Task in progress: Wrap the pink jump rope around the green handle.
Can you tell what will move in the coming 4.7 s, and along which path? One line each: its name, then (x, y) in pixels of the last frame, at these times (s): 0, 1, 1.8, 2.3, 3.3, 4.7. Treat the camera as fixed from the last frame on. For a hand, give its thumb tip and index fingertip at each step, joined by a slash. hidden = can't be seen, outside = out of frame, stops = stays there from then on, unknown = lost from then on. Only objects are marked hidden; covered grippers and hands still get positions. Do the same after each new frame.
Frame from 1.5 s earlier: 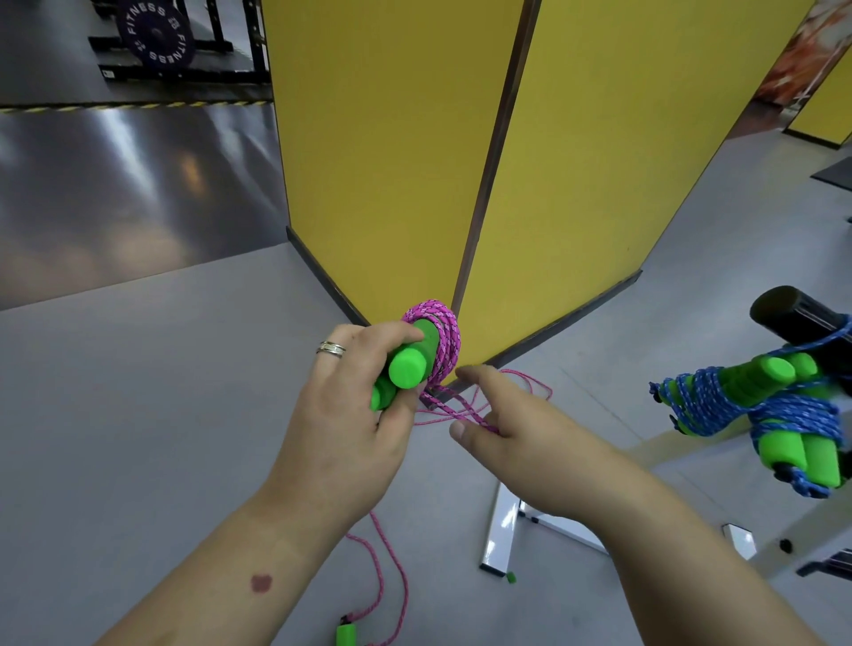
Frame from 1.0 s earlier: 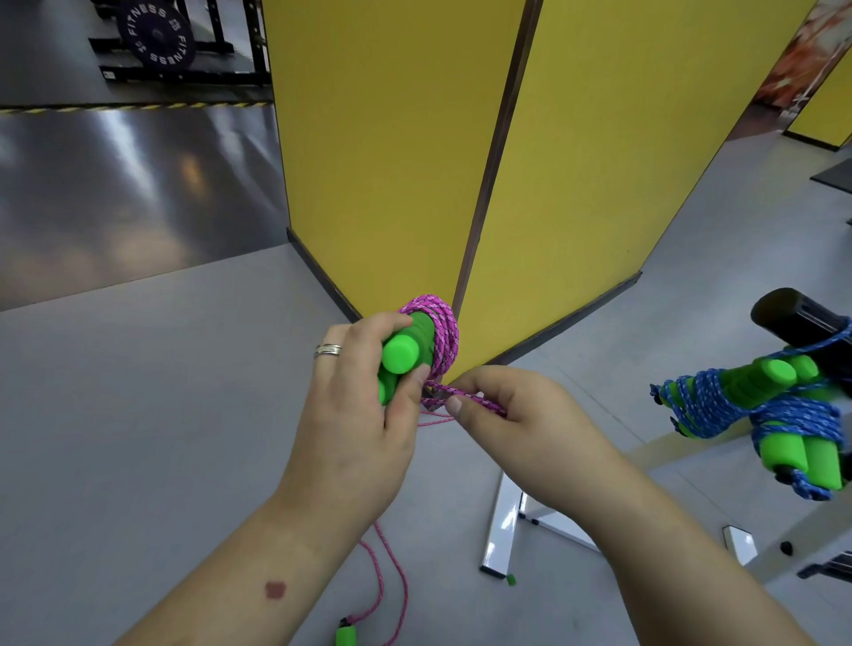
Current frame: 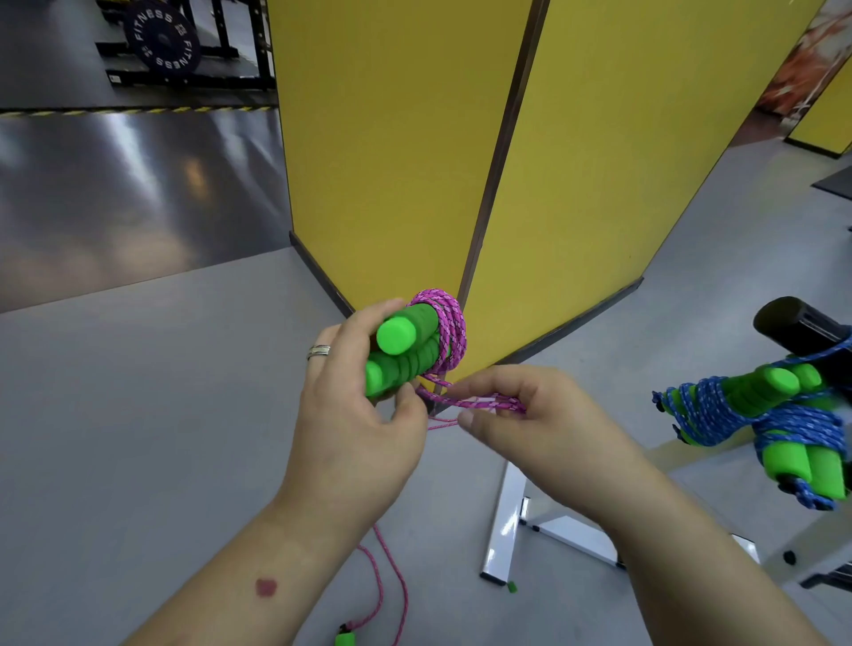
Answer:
pink jump rope with green handles: (421, 342) (421, 394) (433, 428) (397, 437) (439, 456) (444, 499)
left hand: (406, 386)/(411, 301) (467, 418)/(416, 330) (464, 439)/(452, 366) (428, 409)/(420, 337) (462, 423)/(473, 361) (498, 427)/(474, 443)
right hand: (460, 411)/(447, 395) (525, 329)/(509, 338) (531, 327)/(526, 348) (494, 363)/(494, 390) (518, 391)/(506, 421) (502, 464)/(501, 474)

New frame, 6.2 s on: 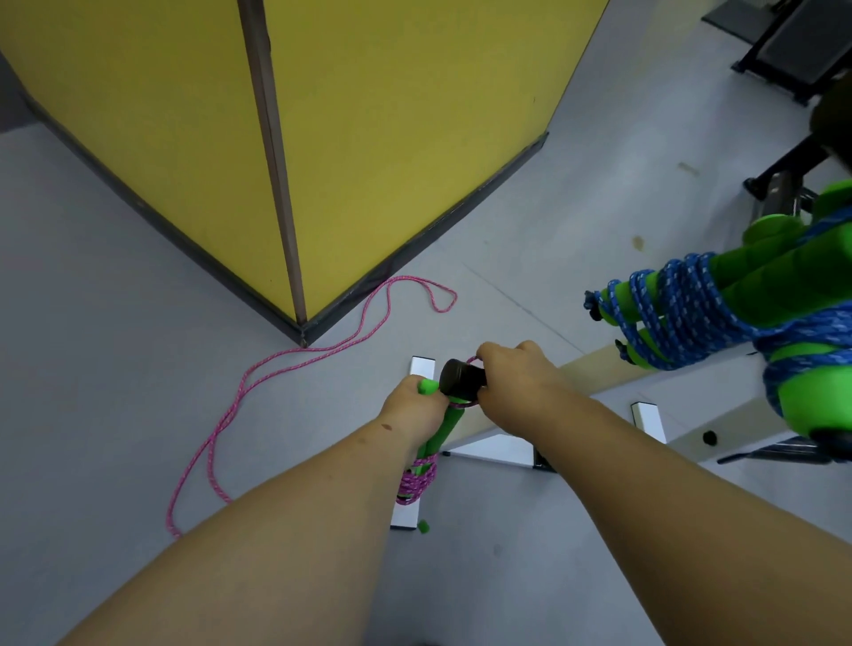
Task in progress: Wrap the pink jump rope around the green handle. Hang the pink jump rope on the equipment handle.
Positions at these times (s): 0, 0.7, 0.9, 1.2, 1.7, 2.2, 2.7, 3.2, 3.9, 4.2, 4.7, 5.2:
pink jump rope with green handles: (429, 450) (467, 445) (471, 443) (492, 419) (464, 429) (450, 440) (461, 497) (456, 499) (450, 482) (444, 489) (433, 504) (346, 517)
left hand: (448, 396)/(447, 394) (488, 409)/(488, 403) (488, 410)/(486, 403) (484, 415)/(485, 405) (457, 422)/(469, 408) (404, 425)/(415, 386) (332, 443)/(366, 377) (338, 467)/(372, 398) (355, 448)/(385, 388) (373, 437)/(398, 369) (426, 416)/(408, 379) (325, 254)/(332, 307)
right hand: (487, 388)/(480, 361) (530, 412)/(515, 384) (541, 419)/(520, 397) (538, 414)/(513, 393) (542, 410)/(524, 397) (548, 406)/(532, 397) (560, 477)/(535, 435) (548, 497)/(548, 458) (469, 420)/(471, 424) (429, 413)/(418, 421) (386, 389)/(371, 401) (338, 409)/(309, 350)

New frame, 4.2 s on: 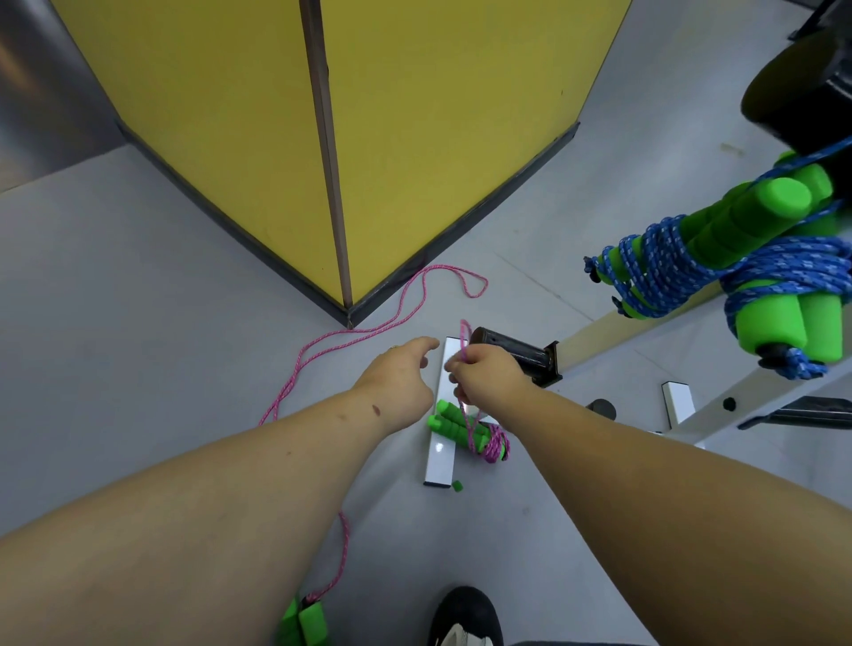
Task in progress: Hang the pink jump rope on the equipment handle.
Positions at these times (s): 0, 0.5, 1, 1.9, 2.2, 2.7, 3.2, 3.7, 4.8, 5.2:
pink jump rope with green handles: (473, 434) (461, 428) (394, 423) outside hidden hidden hidden hidden hidden hidden
left hand: (412, 388)/(432, 334) (455, 368)/(441, 339) (375, 230)/(381, 270) unknown
right hand: (459, 371)/(450, 378) (422, 331)/(411, 340) (387, 338)/(364, 303) unknown

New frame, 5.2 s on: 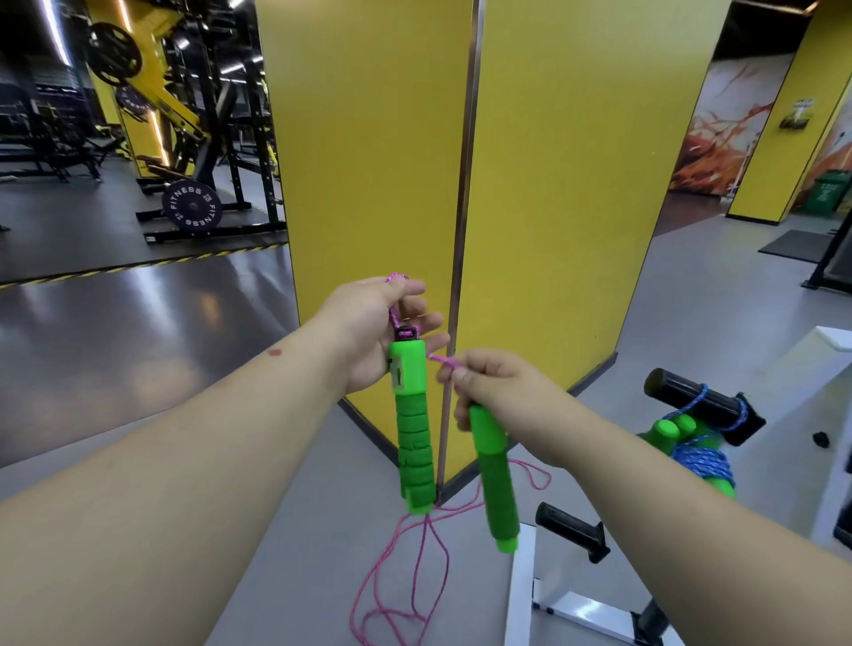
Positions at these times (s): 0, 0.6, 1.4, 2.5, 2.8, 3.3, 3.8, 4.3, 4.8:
pink jump rope with green handles: (433, 433) (467, 439) (466, 419) (422, 445) (400, 472) (390, 499) (404, 539) (409, 503) (399, 479)
left hand: (413, 285)/(430, 293) (449, 310)/(457, 312) (510, 426)/(524, 419) (456, 474)/(463, 461) (421, 499)/(425, 485) (397, 522)/(393, 509) (398, 564)/(411, 539) (412, 536)/(428, 504) (408, 493)/(398, 471)
right hand: (455, 371)/(440, 381) (445, 298)/(421, 304) (470, 286)/(468, 319) (440, 357)/(459, 388) (454, 383)/(457, 438) (423, 497)/(443, 506) (417, 527)/(433, 532) (437, 494)/(427, 496) (435, 482)/(442, 496)

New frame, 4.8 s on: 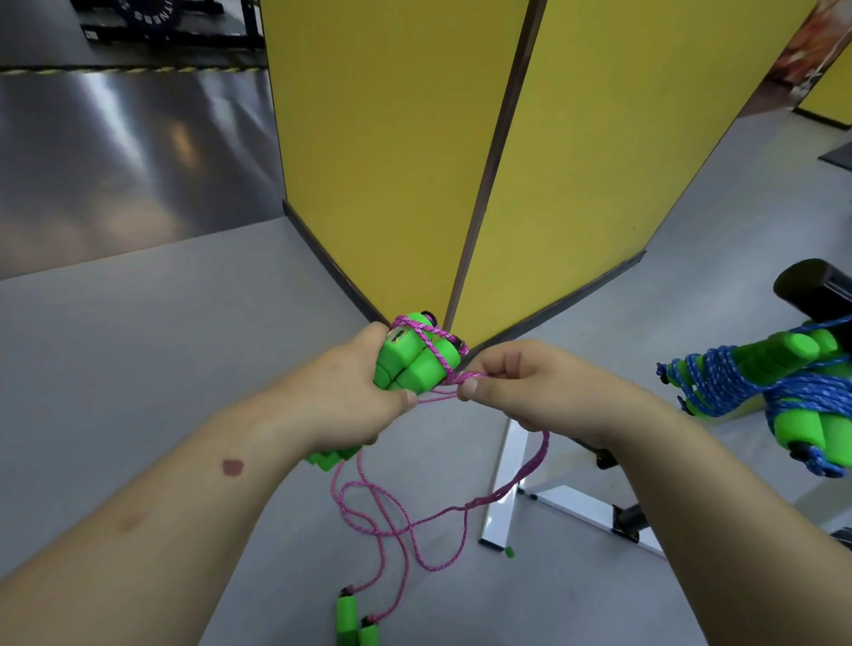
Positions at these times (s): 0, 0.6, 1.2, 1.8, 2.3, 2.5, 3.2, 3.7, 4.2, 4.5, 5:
pink jump rope with green handles: (406, 370) (457, 426) (441, 327) (455, 409) (430, 324) (415, 328) (473, 330) (421, 338) (475, 371) (417, 300) (459, 411)
left hand: (417, 390)/(405, 359) (429, 476)/(482, 405) (426, 359)/(426, 301) (417, 430)/(461, 364) (407, 356)/(397, 302) (399, 352)/(395, 310) (423, 370)/(429, 299) (410, 350)/(411, 314) (418, 381)/(437, 328) (387, 315)/(371, 274) (433, 398)/(440, 347)
right hand: (459, 382)/(467, 401) (469, 357)/(481, 361) (472, 359)/(463, 392) (473, 348)/(480, 348) (453, 361)/(444, 390) (463, 357)/(458, 387) (487, 368)/(500, 368) (449, 352)/(457, 369) (486, 337)/(484, 352) (438, 349)/(430, 380) (456, 372)/(466, 363)

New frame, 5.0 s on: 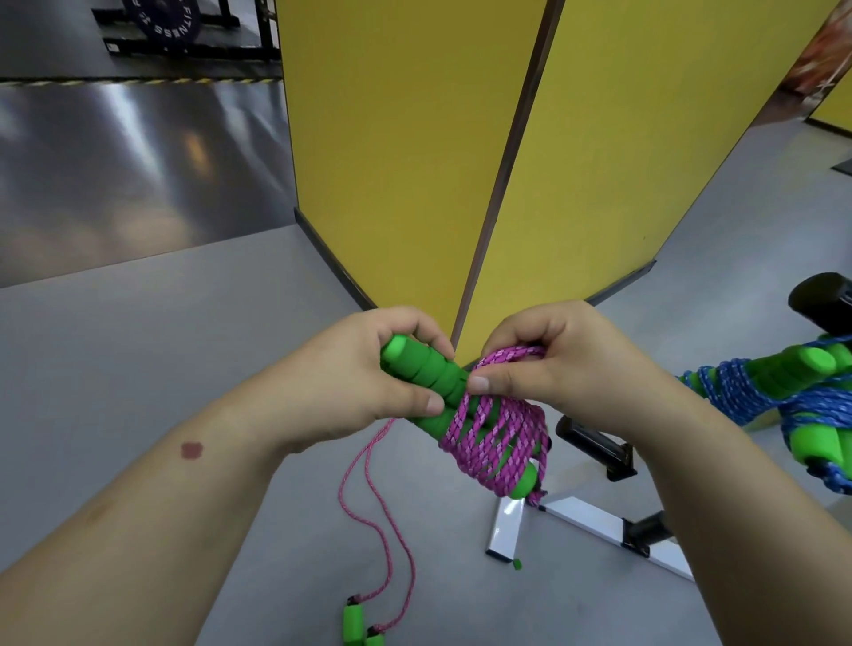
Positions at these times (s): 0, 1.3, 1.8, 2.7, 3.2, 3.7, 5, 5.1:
pink jump rope with green handles: (473, 420) (443, 292) (447, 283) (428, 295) (447, 372) (452, 338) (487, 351) (475, 339)
left hand: (447, 406)/(454, 356) (420, 310)/(431, 320) (424, 314)/(454, 325) (456, 341)/(466, 315) (482, 372)/(484, 380) (479, 364)/(486, 347) (484, 395)/(480, 364) (466, 374)/(460, 346)
right hand: (471, 381)/(480, 372) (447, 357)/(437, 357) (438, 386)/(464, 361) (488, 352)/(471, 321) (518, 389)/(488, 404) (512, 352)/(509, 342) (550, 310)/(535, 313) (567, 290)/(557, 295)

